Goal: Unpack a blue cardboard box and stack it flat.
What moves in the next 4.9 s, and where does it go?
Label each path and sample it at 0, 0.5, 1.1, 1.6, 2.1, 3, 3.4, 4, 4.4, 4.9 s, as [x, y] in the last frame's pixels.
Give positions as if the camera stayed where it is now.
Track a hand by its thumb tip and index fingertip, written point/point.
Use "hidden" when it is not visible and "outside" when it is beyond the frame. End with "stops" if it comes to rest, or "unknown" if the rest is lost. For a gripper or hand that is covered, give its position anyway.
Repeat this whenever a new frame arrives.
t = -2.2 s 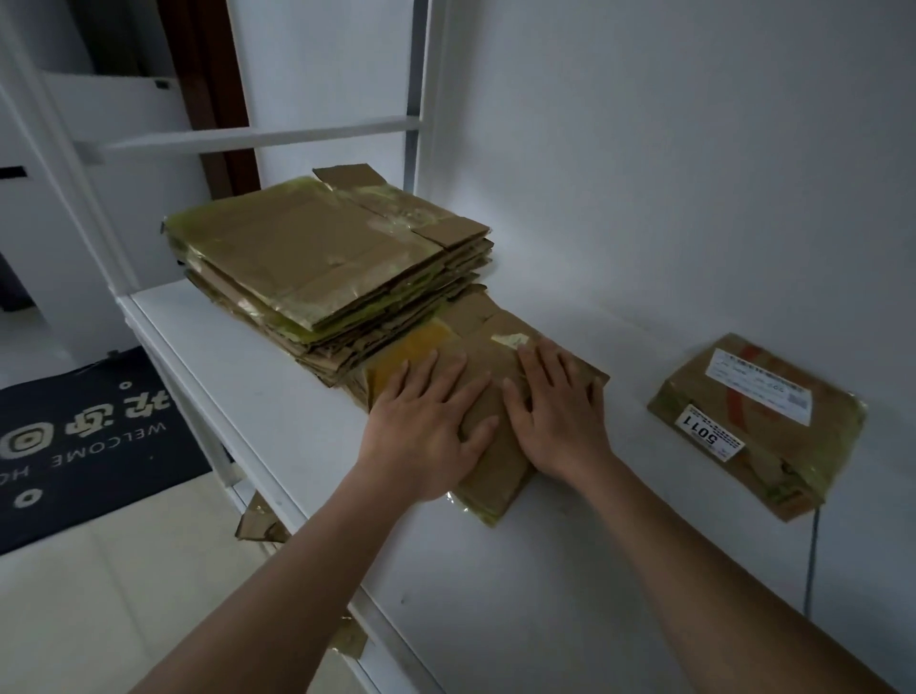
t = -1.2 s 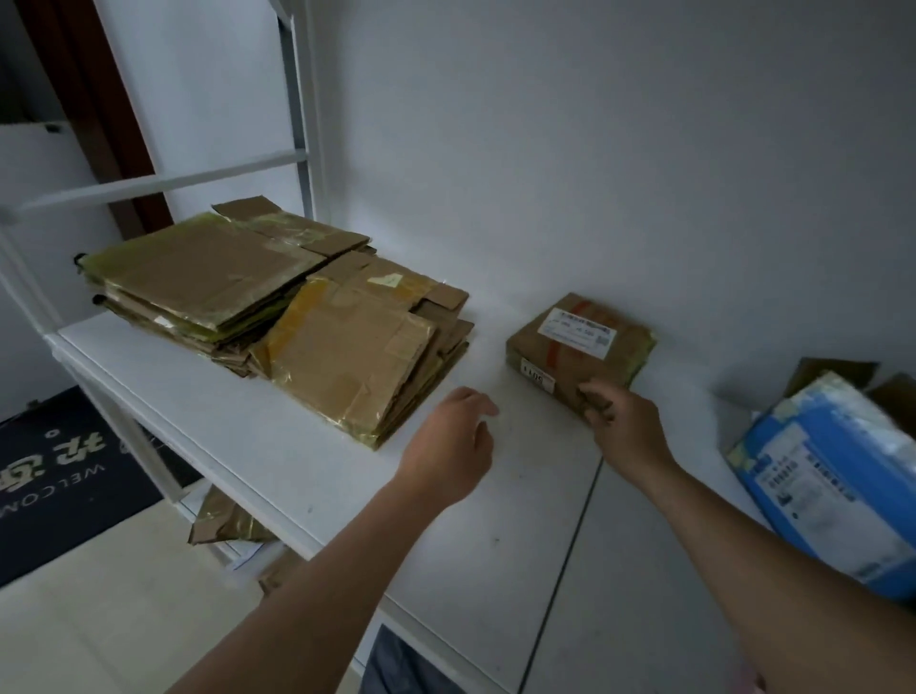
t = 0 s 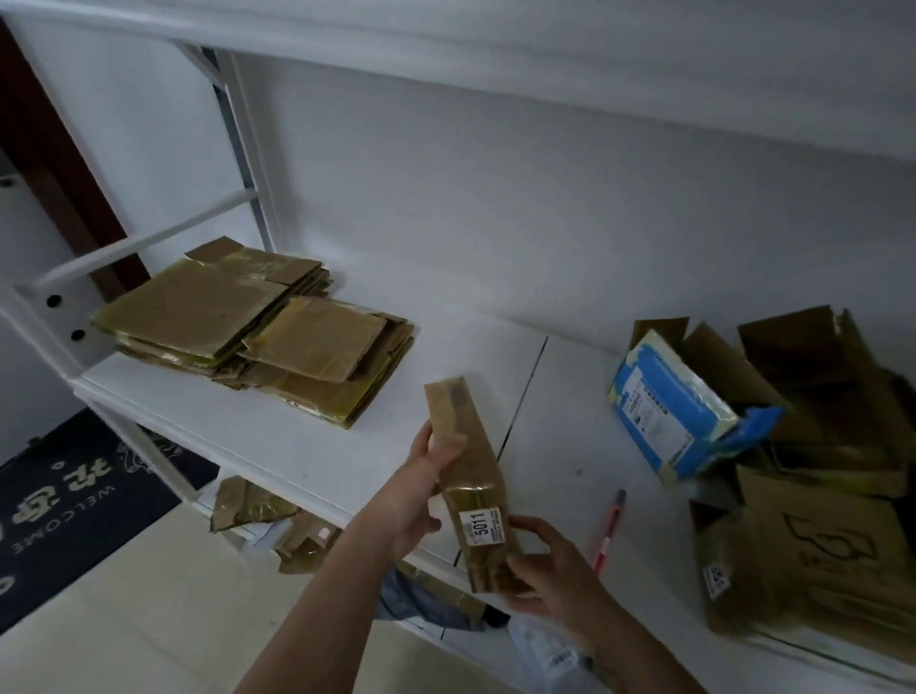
small brown cardboard box with white labels: [469, 479] [502, 482] [495, 496] [490, 495] [486, 496] [490, 498] [484, 495] [490, 500] [518, 504] [561, 504]
pink utility knife: [608, 532] [597, 570] [587, 423] [540, 441] [506, 427] [540, 461] [571, 518] [660, 597] [670, 593] [699, 521]
left hand: [466, 435]/[442, 422] [512, 473]/[475, 423] [500, 493]/[456, 449] [475, 453]/[446, 428] [466, 455]/[454, 433] [465, 453]/[443, 433] [468, 455]/[443, 443] [469, 452]/[417, 408] [482, 459]/[469, 419] [534, 462]/[519, 474]
right hand: [505, 557]/[500, 531] [609, 543]/[594, 523] [544, 406]/[542, 414] [502, 422]/[507, 430] [475, 413]/[482, 421] [496, 447]/[509, 456] [515, 501]/[526, 510] [571, 555]/[594, 576] [612, 541]/[607, 541] [649, 476]/[653, 490]

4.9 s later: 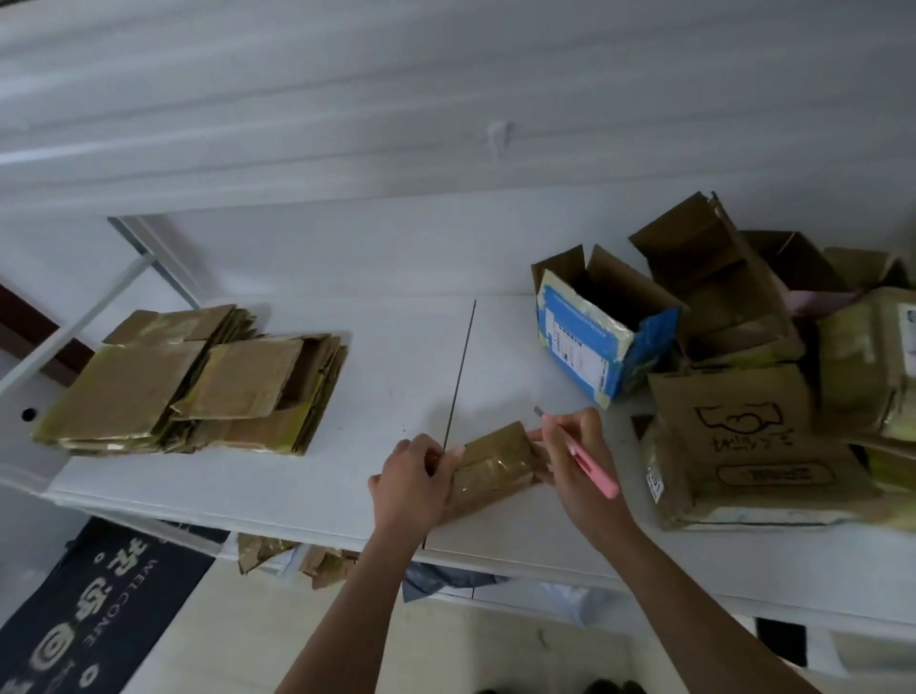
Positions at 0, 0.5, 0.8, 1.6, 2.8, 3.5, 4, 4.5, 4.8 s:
small brown cardboard box with white labels: [484, 469] [484, 462] [490, 462] [490, 462] [489, 463] [465, 496] [464, 482] stops
pink utility knife: [580, 455] [604, 447] [602, 447] [589, 457] [594, 476] [594, 504] [580, 472] stops
left hand: [452, 439]/[443, 454] [479, 455]/[472, 418] [470, 447]/[473, 410] [475, 454]/[471, 413] [478, 456]/[473, 415] [452, 427]/[407, 414] [454, 445]/[452, 408] [467, 459]/[457, 419] [467, 463]/[457, 421]
right hand: [546, 422]/[555, 432] [573, 423]/[562, 438] [557, 423]/[564, 430] [548, 433]/[551, 442] [550, 447]/[555, 458] [560, 469]/[563, 476] [541, 437]/[544, 443] [538, 442]/[542, 451] [538, 446]/[542, 457]

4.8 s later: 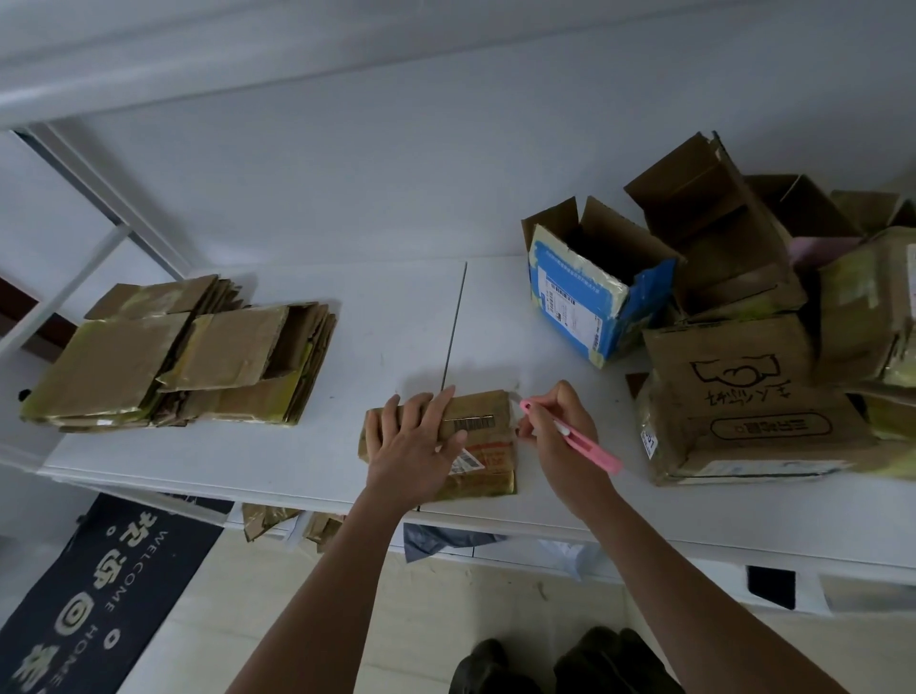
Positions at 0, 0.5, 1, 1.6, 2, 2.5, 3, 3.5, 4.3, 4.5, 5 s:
small brown cardboard box with white labels: [455, 446] [455, 447] [454, 449] [453, 450] [445, 459] [405, 458] [401, 468] [426, 454] [412, 462] [412, 466] [424, 466]
pink utility knife: [570, 435] [585, 447] [567, 460] [572, 446] [514, 470] stops
left hand: [458, 426]/[447, 384] [459, 423]/[451, 383] [461, 427]/[453, 385] [462, 425]/[459, 392] [452, 428]/[433, 371] [394, 442]/[385, 426] [388, 453]/[376, 432] [406, 431]/[405, 399] [401, 427]/[396, 373] [406, 432]/[391, 377] [422, 439]/[407, 379]
right hand: [530, 406]/[533, 416] [536, 414]/[544, 426] [527, 420]/[537, 434] [553, 415]/[559, 412] [463, 418]/[452, 400] [407, 463]/[427, 438] [408, 434]/[417, 464] [411, 420]/[418, 367] [396, 408]/[412, 366] [406, 412]/[411, 378] [429, 400]/[429, 376]

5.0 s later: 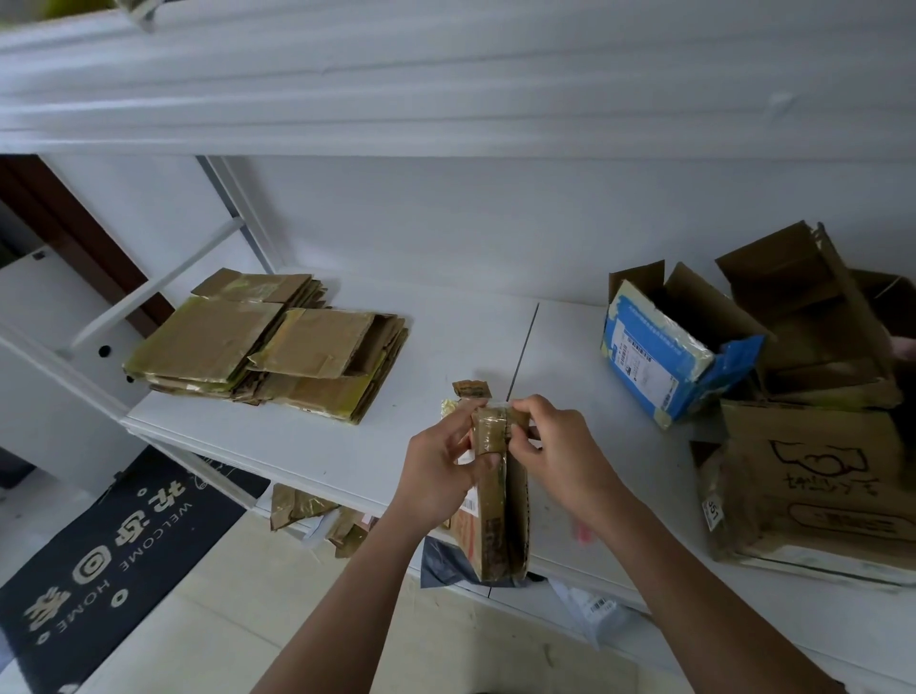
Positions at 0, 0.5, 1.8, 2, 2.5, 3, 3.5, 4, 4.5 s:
small brown cardboard box with white labels: [494, 486] [500, 492] [509, 485] [508, 482] [499, 472] [497, 461] [473, 474] [470, 464] [473, 458]
left hand: [496, 460]/[492, 401] [503, 465]/[499, 405] [509, 457]/[496, 417] [512, 464]/[502, 416] [469, 433]/[488, 451] [457, 450]/[471, 444] [417, 466]/[417, 482] [415, 456]/[414, 469] [419, 473]/[403, 441]
right hand: [509, 425]/[509, 402] [524, 429]/[521, 403] [551, 426]/[537, 412] [547, 421]/[535, 409] [545, 415]/[537, 401] [538, 435]/[529, 432] [525, 430]/[528, 443] [538, 454]/[523, 438] [548, 445]/[530, 417]

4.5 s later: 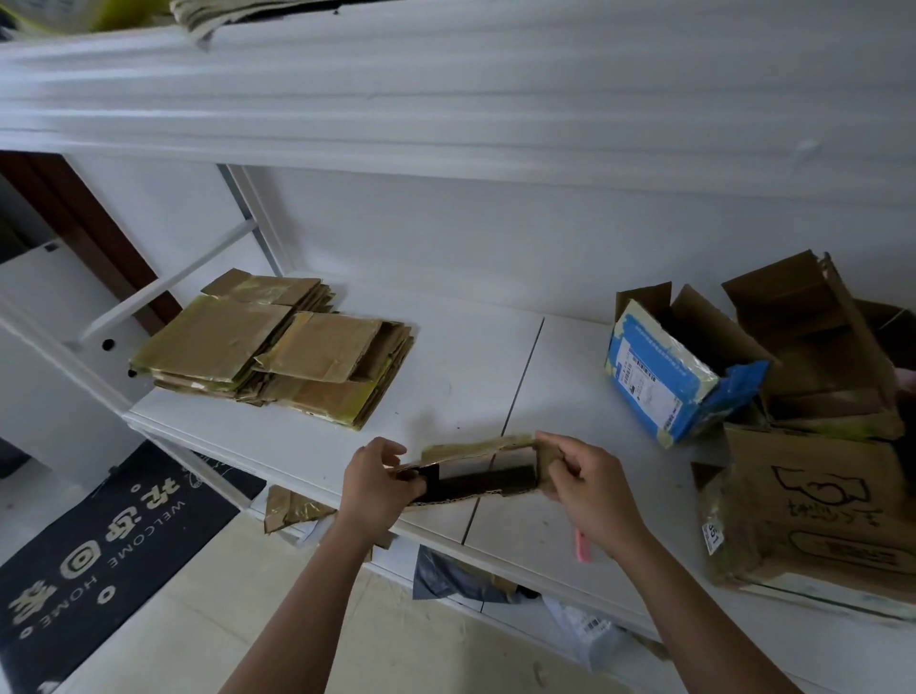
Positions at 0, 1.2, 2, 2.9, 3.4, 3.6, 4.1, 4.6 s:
small brown cardboard box with white labels: [477, 469] [449, 502] [376, 354] [355, 372] [333, 343] stops
blue cardboard box: [681, 365] [681, 365] [681, 365] [681, 365] [681, 365] [681, 365] [675, 368] [520, 388]
left hand: [421, 481]/[406, 449] [388, 518]/[386, 521] [334, 420]/[343, 416] [337, 398]/[329, 373] [354, 380]/[353, 351] [432, 400]/[426, 364] [547, 438]/[542, 397] [435, 388]/[427, 389]
right hand: [551, 460]/[534, 431] [485, 533]/[487, 485] [364, 406]/[400, 354] [361, 383]/[374, 355] [413, 380]/[416, 347] [531, 396]/[543, 350] [679, 396]/[694, 382] [606, 399]/[602, 402]

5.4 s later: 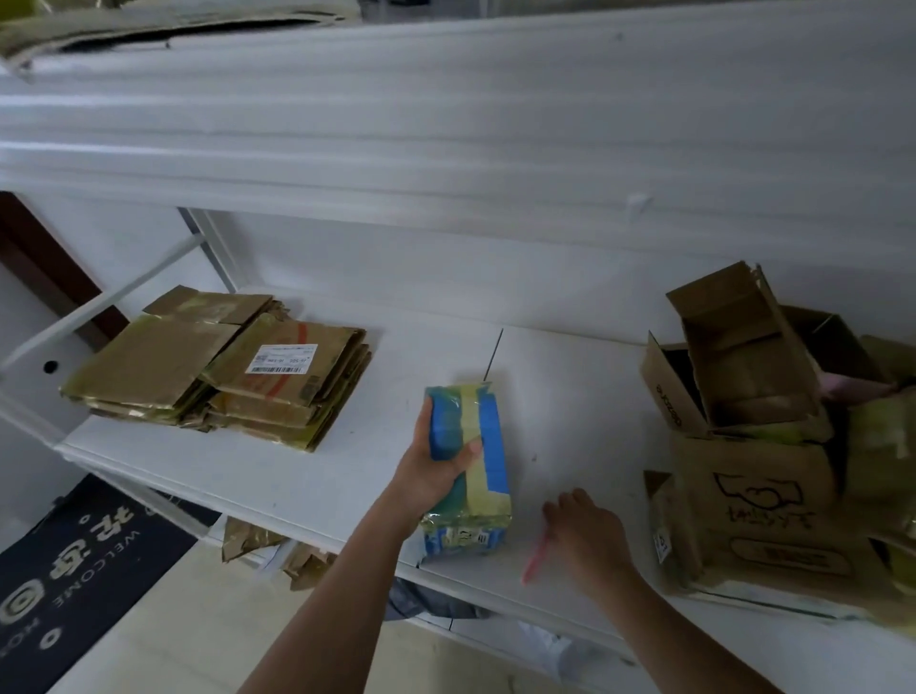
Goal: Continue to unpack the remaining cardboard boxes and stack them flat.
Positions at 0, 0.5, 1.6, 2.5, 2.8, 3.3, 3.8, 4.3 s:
pink utility knife: [541, 551] [565, 421] [521, 425] [498, 437] [493, 435] [493, 434] [509, 468] [540, 493]
blue cardboard box: [467, 467] [462, 475] [492, 480] [491, 481] [491, 479] [494, 476] [483, 476] [476, 477]
left hand: [482, 441]/[431, 396] [456, 462]/[420, 411] [469, 478]/[428, 431] [465, 471]/[446, 424] [465, 472]/[446, 424] [464, 473]/[445, 428] stops
right hand: [542, 564]/[551, 515] [532, 410]/[528, 408] [488, 415]/[488, 419] [471, 419]/[471, 422] [467, 418]/[467, 419] [465, 419]/[470, 427] [476, 454]/[485, 460] [502, 471]/[507, 482]

